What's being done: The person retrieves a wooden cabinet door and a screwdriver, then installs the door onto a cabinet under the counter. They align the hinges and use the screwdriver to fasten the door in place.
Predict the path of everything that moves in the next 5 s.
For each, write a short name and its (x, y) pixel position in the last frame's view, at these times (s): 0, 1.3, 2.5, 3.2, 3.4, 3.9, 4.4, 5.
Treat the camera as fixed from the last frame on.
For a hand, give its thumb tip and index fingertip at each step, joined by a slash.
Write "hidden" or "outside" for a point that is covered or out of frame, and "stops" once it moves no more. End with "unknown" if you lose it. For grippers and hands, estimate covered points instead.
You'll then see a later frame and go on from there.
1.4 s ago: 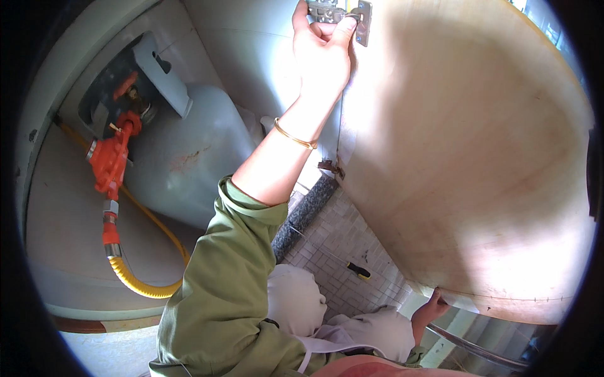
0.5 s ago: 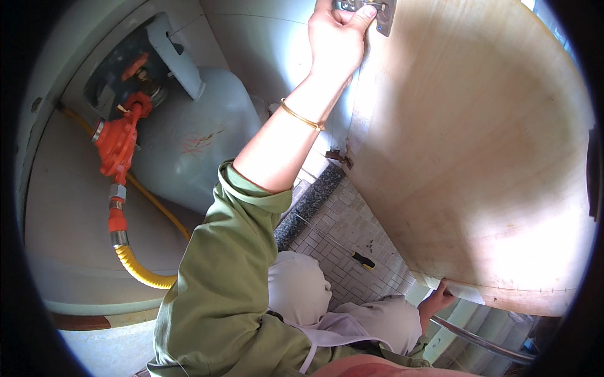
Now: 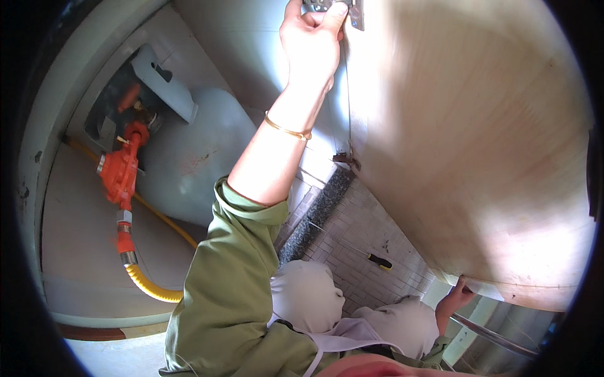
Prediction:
wooden cabinet door: (467, 146) (462, 119) (464, 132) (464, 134) (464, 137) (465, 141) (465, 145) (465, 147)

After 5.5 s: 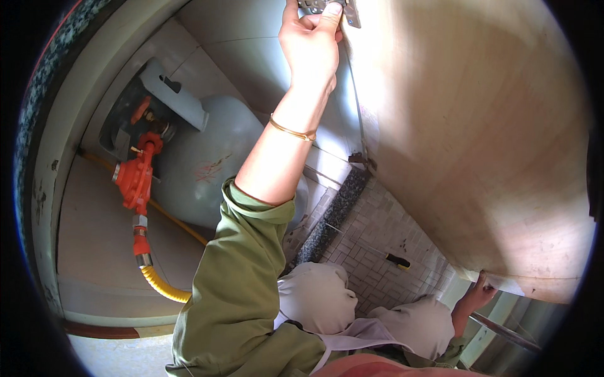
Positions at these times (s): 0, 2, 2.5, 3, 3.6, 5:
wooden cabinet door: (474, 141) (496, 186) (495, 186) (485, 175) (476, 141) hidden
right hand: (485, 271)/(494, 273) (483, 272)/(496, 270) (484, 271)/(495, 271) (482, 275)/(492, 277) (484, 276)/(498, 277) (411, 274)/(420, 257)

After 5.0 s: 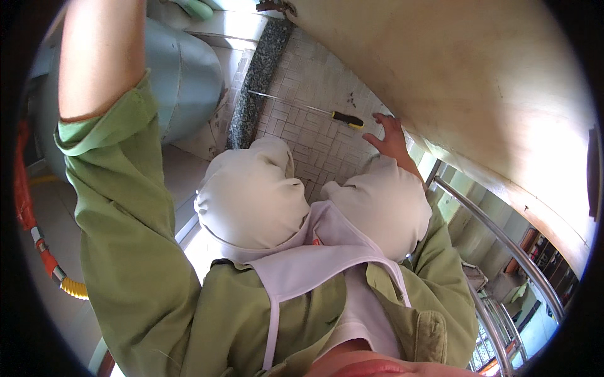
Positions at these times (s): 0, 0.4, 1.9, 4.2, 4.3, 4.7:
wooden cabinet door: hidden hidden outside (479, 48) (479, 49) outside
black and yellow screwdriver: (332, 114) (335, 116) (401, 110) (376, 129) (375, 133) (368, 102)
right hand: (365, 137)/(374, 117) (352, 119)/(352, 110) (379, 110)/(380, 105) (362, 126)/(357, 128) (360, 128)/(357, 130) (356, 110)/(359, 106)

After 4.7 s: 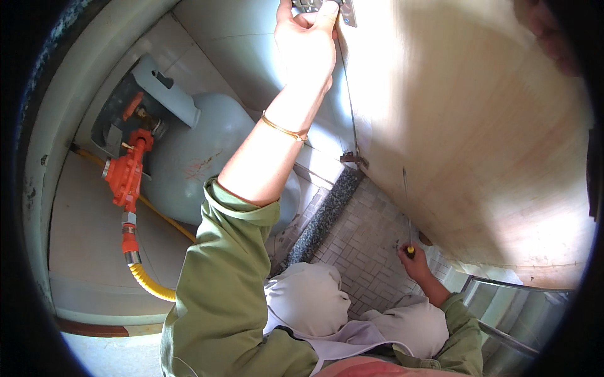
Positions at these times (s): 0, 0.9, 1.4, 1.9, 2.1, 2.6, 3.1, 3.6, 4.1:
wooden cabinet door: (467, 137) (465, 138) (462, 136) (470, 122) stops
black and yellow screwdriver: (411, 245) (385, 188) (352, 187) (358, 178) (361, 173) (383, 195) (394, 171) (398, 172) (401, 184)
small metal screw: hidden hidden hidden hidden hidden hidden (397, 230) (283, 20) outside
left hand: (332, 7)/(286, 3) (319, 3)/outside (327, 9)/outside (320, 54)/(287, 32) (319, 124)/(304, 105) (385, 244)/(388, 241) (396, 236)/(397, 236) (285, 33)/(283, 28) outside
right hand: (401, 252)/(403, 249) (383, 192)/(376, 202) (354, 192)/(341, 202) (358, 183)/(348, 190) (363, 179)/(354, 186) (385, 174)/(375, 179) (393, 174)/(383, 179) (398, 179)/(390, 181) (389, 194)/(394, 196)

